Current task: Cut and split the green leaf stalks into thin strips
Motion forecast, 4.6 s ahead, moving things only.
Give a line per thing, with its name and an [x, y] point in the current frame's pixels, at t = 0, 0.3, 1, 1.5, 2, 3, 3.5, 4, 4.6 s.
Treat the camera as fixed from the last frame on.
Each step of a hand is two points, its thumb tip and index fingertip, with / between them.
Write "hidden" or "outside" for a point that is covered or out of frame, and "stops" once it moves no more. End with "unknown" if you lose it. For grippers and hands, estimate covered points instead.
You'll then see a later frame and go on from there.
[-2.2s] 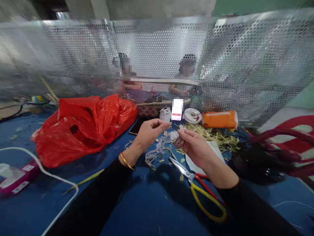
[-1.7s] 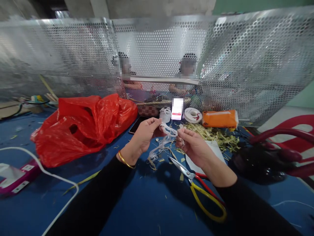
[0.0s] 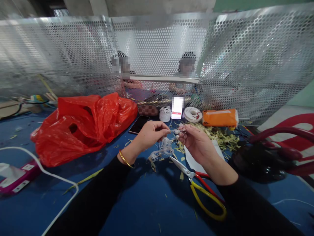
tangled white string bundle: [163, 146] [162, 148] [159, 147] [158, 146] [158, 149] [161, 151] [163, 143] [164, 146] [165, 146]
left hand: [170, 131]/[169, 134] [169, 132]/[168, 135] [166, 130]/[166, 133] [164, 131]/[164, 135] [169, 132]/[168, 136] [175, 135]/[173, 141] [165, 134]/[164, 135] [171, 135]/[169, 137] [174, 130]/[169, 134]
right hand: [185, 126]/[186, 129] [186, 125]/[189, 131] [190, 125]/[189, 125] [193, 123]/[188, 115] [168, 146]/[165, 141] [167, 142]/[168, 142] [193, 120]/[190, 127] [171, 138]/[172, 140] [174, 134]/[179, 137]

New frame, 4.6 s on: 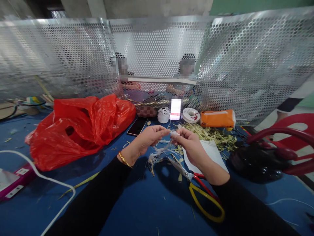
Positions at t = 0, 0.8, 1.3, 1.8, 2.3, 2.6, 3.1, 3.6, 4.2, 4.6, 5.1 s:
tangled white string bundle: [163, 148] [162, 144] [156, 142] [156, 146] [160, 146] [162, 148] [163, 149] [161, 150] [157, 149] [154, 147] [162, 150]
left hand: [171, 132]/[167, 135] [163, 122]/[161, 129] [152, 118]/[150, 125] [155, 128]/[157, 128] [168, 136]/[168, 137] [171, 139]/[170, 141] [173, 142]/[170, 143] [171, 143]/[168, 143] [167, 140]/[165, 141] [152, 136]/[153, 138] [175, 139]/[175, 139]
right hand: [172, 135]/[176, 139] [175, 133]/[176, 138] [177, 132]/[179, 136] [176, 133]/[177, 138] [176, 133]/[175, 127] [174, 135]/[173, 137] [174, 135]/[175, 139] [182, 128]/[184, 132] [190, 124]/[194, 127] [195, 121]/[199, 126] [184, 127]/[189, 131]

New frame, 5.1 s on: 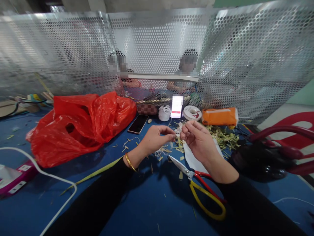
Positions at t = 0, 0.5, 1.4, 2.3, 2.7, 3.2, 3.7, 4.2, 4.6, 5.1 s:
tangled white string bundle: [163, 147] [165, 146] [163, 140] [165, 152] [167, 152] [164, 148] [144, 138] [142, 137] stops
left hand: [176, 136]/[176, 137] [175, 133]/[176, 136] [169, 124]/[168, 126] [179, 143]/[176, 145] [181, 142]/[179, 146] [169, 142]/[170, 144] [140, 129]/[141, 132] [166, 129]/[169, 133] [183, 162]/[184, 166] [171, 182]/[171, 180]
right hand: [185, 124]/[190, 129] [187, 123]/[191, 129] [185, 125]/[189, 130] [190, 122]/[194, 128] [190, 122]/[194, 128] [229, 103]/[238, 114] [223, 108]/[230, 114] [203, 124]/[202, 131] [193, 203]/[193, 215] [215, 197]/[206, 184]

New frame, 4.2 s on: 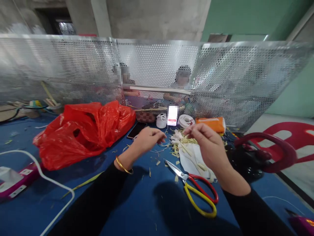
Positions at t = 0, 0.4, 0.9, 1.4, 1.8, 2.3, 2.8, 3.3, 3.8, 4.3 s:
scissors with red and yellow handles: [188, 182] [188, 182] [191, 184] [190, 189] [181, 202] [184, 206] [170, 201] [176, 193] [183, 196] [183, 196]
short piece of white string: hidden hidden hidden hidden hidden hidden hidden [162, 200] [177, 188] [189, 179]
left hand: [164, 135]/[166, 139] [177, 163]/[179, 166] [168, 181]/[167, 180] [152, 199]/[154, 204] [151, 200]/[154, 207] [146, 198]/[150, 205] [151, 202]/[153, 210] [166, 203]/[168, 214] [194, 185]/[194, 196] [190, 180]/[188, 187]
right hand: [192, 130]/[192, 136] [186, 197]/[186, 207] [206, 196]/[199, 185] [197, 202]/[183, 179] [180, 207]/[175, 203] [182, 210]/[175, 205] [162, 200]/[168, 202] [181, 201]/[175, 182] [190, 177]/[187, 176] [189, 177]/[189, 175]

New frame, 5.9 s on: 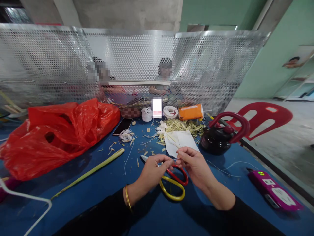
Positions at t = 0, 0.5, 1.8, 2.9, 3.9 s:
long green leaf stalk: [91, 171] [91, 171] [124, 136] [149, 115] [146, 131]
short piece of white string: [175, 160] [185, 157] hidden hidden hidden
left hand: [172, 162]/[175, 168] [172, 164]/[174, 170] [140, 133]/[142, 137] [156, 119]/[156, 120] [158, 125]/[160, 127]
right hand: [177, 152]/[179, 154] [200, 142]/[201, 142] [154, 139]/[148, 129] [158, 127]/[157, 130] [164, 124]/[165, 127]

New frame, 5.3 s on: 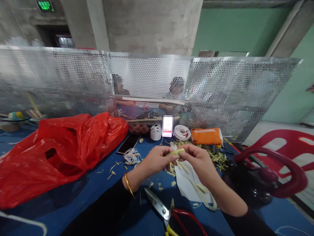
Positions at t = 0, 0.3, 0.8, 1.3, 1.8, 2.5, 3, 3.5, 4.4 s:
scissors with red and yellow handles: [170, 217] [170, 217] [167, 213] [198, 181] [198, 187] [198, 187] [197, 189] [169, 211] [169, 211]
long green leaf stalk: [173, 154] [169, 146] [168, 145] [167, 143] [174, 154] [175, 161] [160, 151] [158, 160] [183, 149]
left hand: [180, 156]/[178, 161] [173, 148]/[171, 155] [172, 147]/[171, 153] [169, 144]/[169, 148] [177, 154]/[176, 161] [180, 159]/[176, 165] [169, 147]/[171, 149] [172, 145]/[172, 143] [181, 158]/[181, 161]
right hand: [179, 151]/[178, 152] [180, 178]/[178, 168] [187, 222]/[170, 198] [197, 193]/[188, 178] [196, 195]/[189, 178] [188, 189]/[185, 186] [187, 197]/[186, 186] unknown

